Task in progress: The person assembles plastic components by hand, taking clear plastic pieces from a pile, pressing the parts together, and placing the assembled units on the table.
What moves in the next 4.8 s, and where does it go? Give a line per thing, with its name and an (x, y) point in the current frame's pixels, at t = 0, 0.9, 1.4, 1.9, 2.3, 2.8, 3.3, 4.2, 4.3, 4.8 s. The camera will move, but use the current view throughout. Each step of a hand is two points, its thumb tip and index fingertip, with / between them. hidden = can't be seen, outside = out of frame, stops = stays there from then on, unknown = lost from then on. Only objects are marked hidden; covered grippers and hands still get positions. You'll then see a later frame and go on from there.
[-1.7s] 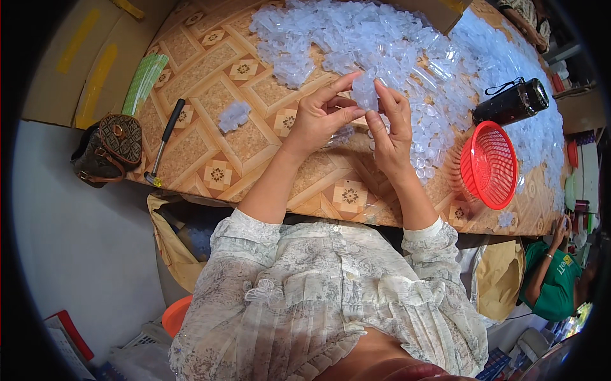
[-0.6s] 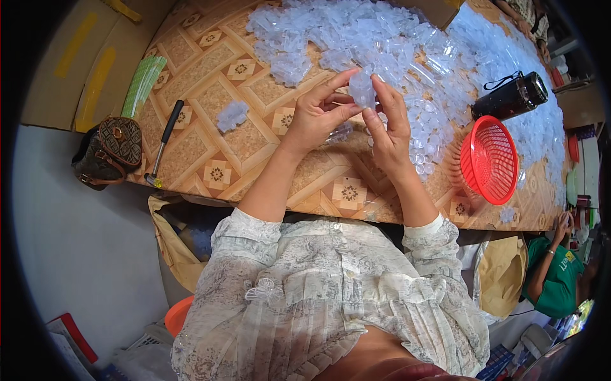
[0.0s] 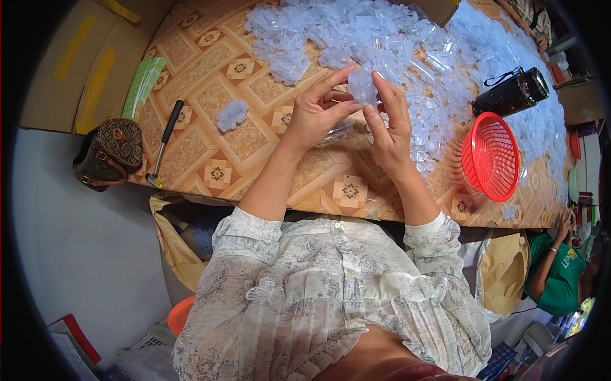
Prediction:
right hand: (367, 108)/(373, 77) (364, 109)/(369, 79) (365, 111)/(370, 80) (364, 107)/(371, 76) (366, 105)/(373, 77) (359, 111)/(369, 76) (357, 113)/(370, 76) stops

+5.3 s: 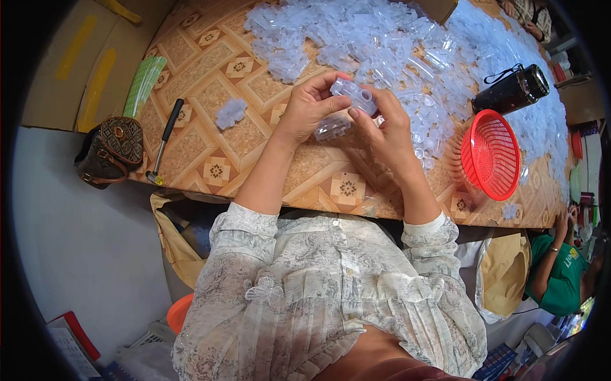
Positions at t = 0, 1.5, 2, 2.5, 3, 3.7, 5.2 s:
flower-shaped clear plastic assembly: (353, 96) (351, 107) (318, 93) (354, 99) (359, 98) (364, 105) (204, 103)
small round plastic cap: hidden (367, 115) (354, 112) (374, 98) hidden hidden hidden
left hand: (347, 102)/(349, 78) (351, 102)/(355, 85) (325, 100)/(323, 81) (353, 106)/(351, 85) (352, 107)/(358, 85) (352, 114)/(361, 94) (235, 101)/(221, 85)
right hand: (354, 111)/(363, 88) (369, 123)/(371, 117) (359, 122)/(355, 113) (367, 103)/(363, 82) (375, 102)/(372, 83) (374, 112)/(370, 91) (368, 113)/(369, 110)

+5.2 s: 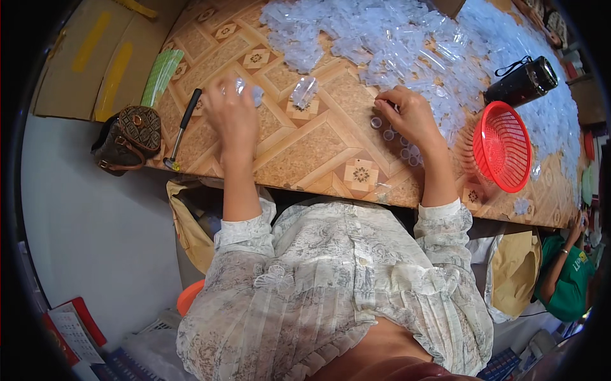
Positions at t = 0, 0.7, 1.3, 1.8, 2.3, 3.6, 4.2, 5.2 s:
clear plastic shell piece: (304, 92) (343, 91) (358, 74) (357, 71) (368, 63) (385, 87) (388, 77) (359, 71)
clear plastic shell piece: hidden hidden hidden hidden (404, 67) (400, 77) (396, 77) (420, 75)
left hand: (252, 90)/(238, 75) (333, 100)/(330, 84) (348, 58)/(354, 56) (349, 58)/(360, 51) (353, 52)/(372, 46) (380, 90)/(385, 59) (394, 99)/(386, 62) (364, 81)/(352, 60)
right hand: (381, 103)/(381, 100) (399, 90)/(400, 82) (393, 97)/(399, 78) (391, 97)/(397, 74) (398, 79)/(411, 61) (406, 77)/(403, 61) (402, 78)/(395, 67) (434, 73)/(418, 66)

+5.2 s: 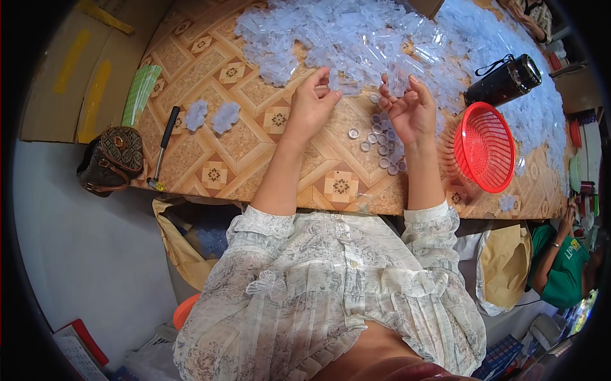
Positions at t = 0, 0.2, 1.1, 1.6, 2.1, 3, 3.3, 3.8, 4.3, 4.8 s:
clear plastic shell piece: (334, 81) (331, 82) (350, 89) (352, 92) (353, 90) (346, 91) stops
clear plastic shell piece: (397, 81) (402, 76) (416, 73) (412, 76) (402, 71) (401, 75) (387, 80) (380, 86) (379, 84) (375, 79)
clear plastic shell piece: hidden hidden hidden hidden hidden (281, 66) (319, 67) (331, 77) (368, 85) (359, 77)
left hand: (340, 91)/(328, 69) (337, 93)/(323, 72) (348, 99)/(348, 82) (347, 100)/(348, 90) (350, 101)/(350, 87) (291, 75)/(259, 62) (329, 84)/(309, 51) (342, 84)/(322, 58) (370, 102)/(362, 73) (360, 94)/(345, 64)
right hand: (412, 78)/(395, 71) (418, 78)/(396, 69) (434, 77)/(413, 66) (428, 77)/(408, 68) (418, 75)/(403, 63) (418, 76)/(397, 67) (398, 79)/(385, 66) (395, 81)/(381, 72) (387, 82)/(381, 69) (382, 84)/(381, 68)

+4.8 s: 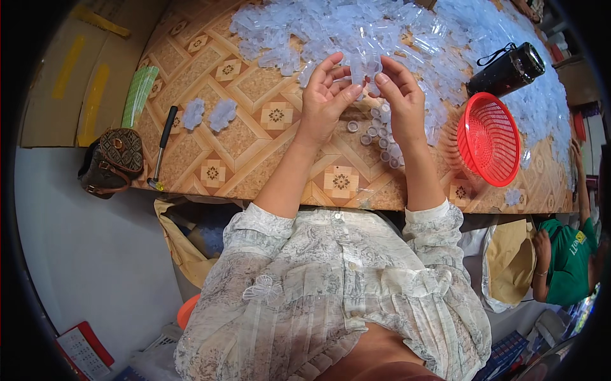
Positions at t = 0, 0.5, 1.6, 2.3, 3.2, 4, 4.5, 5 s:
clear plastic shell piece: (372, 70) (406, 65) hidden hidden hidden hidden hidden hidden
clear plastic shell piece: (356, 69) (312, 64) (336, 67) (334, 68) (333, 71) (341, 66) (343, 70) (306, 60)
clear plastic shell piece: hidden hidden hidden hidden (343, 42) (352, 62) hidden hidden
left hand: (357, 86)/(341, 56) (306, 65)/(296, 48) (322, 64)/(325, 49) (319, 63)/(323, 51) (321, 65)/(325, 51) (336, 73)/(336, 46) (327, 66)/(340, 56) (280, 62)/(304, 46)
right hand: (380, 75)/(378, 59) (399, 71)/(417, 54) (372, 52)/(382, 41) (373, 37)/(372, 25) (338, 57)/(351, 29) (347, 81)/(357, 53) (372, 66)/(383, 38) (303, 37)/(299, 31)

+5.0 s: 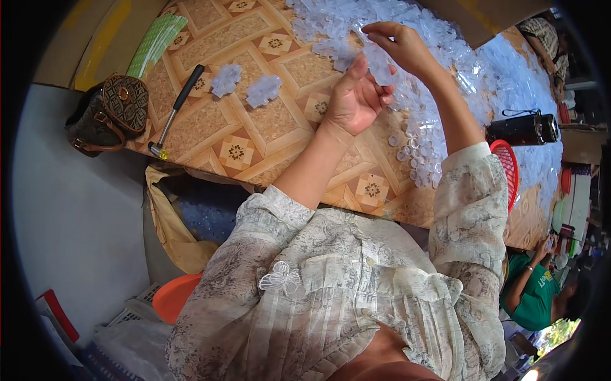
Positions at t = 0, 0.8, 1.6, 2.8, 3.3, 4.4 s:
clear plastic shell piece: (379, 65) (391, 73) (391, 76) (394, 79) (415, 85) (423, 98)
clear plastic shell piece: hidden hidden hidden (422, 73) (425, 90) (429, 109)
left hand: (357, 58)/(378, 50) (370, 67)/(391, 60) (375, 68)/(391, 65) (382, 70)/(394, 67) (413, 100)/(413, 69) (420, 114)/(423, 78)
right hand: (371, 38)/(366, 30) (356, 59)/(356, 47) (369, 24)/(379, 14) (434, 69)/(435, 58) (437, 98)/(437, 84) (428, 126)/(443, 101)

